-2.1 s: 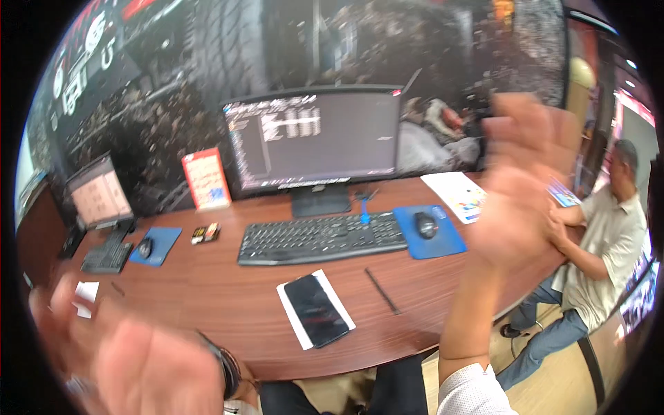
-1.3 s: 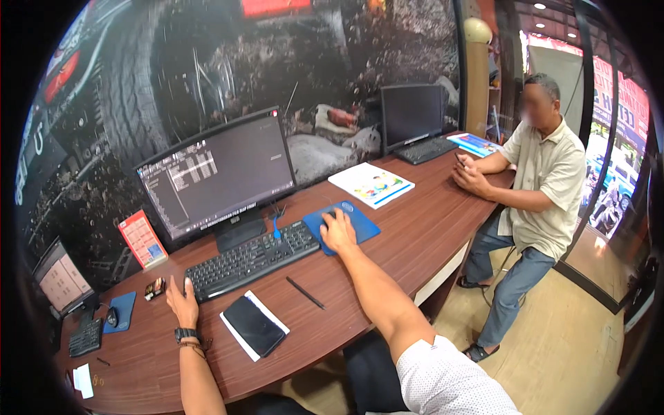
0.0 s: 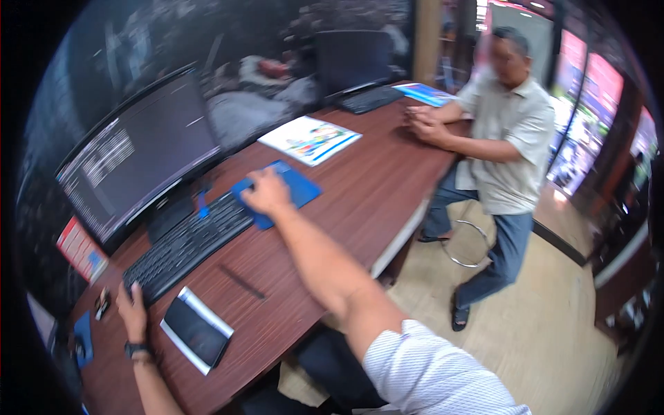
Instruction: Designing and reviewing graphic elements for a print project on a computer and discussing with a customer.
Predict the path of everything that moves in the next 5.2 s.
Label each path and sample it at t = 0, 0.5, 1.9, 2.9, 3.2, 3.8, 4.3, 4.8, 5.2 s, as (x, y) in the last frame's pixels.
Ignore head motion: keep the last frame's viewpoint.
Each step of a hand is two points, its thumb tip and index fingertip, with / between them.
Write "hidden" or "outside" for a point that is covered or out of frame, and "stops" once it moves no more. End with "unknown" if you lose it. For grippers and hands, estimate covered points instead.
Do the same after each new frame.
black computer mouse: (258, 189) (268, 180) (272, 177) (268, 186) stops
left hand: (134, 286)/(123, 280) (149, 272)/(130, 272) (151, 269)/(133, 269) (153, 274)/(135, 273) (153, 278)/(136, 276) (156, 277)/(137, 275) (156, 275)/(138, 274) (161, 277)/(148, 269) (162, 275)/(153, 273)
right hand: (246, 193)/(252, 175) (261, 179)/(266, 161) (267, 177)/(272, 160) (264, 190)/(268, 171) (267, 187)/(270, 173) stops

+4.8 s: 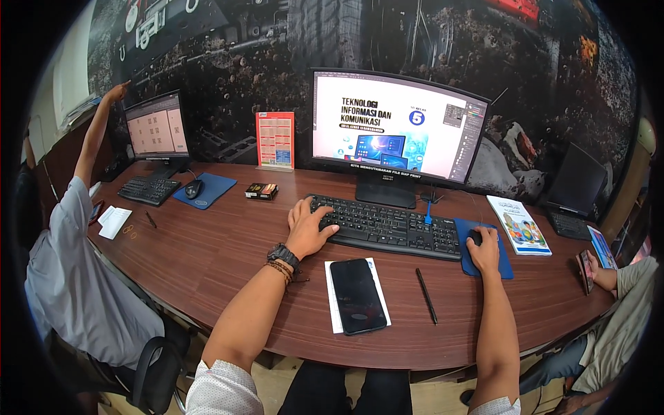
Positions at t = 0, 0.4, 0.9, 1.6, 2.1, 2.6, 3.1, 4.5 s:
left hand: (337, 228)/(329, 211) (340, 228)/(331, 218) (332, 225)/(316, 214) (332, 227)/(314, 221) (333, 225)/(313, 221) (330, 226)/(310, 207) (330, 226)/(311, 207) (319, 227)/(298, 203)

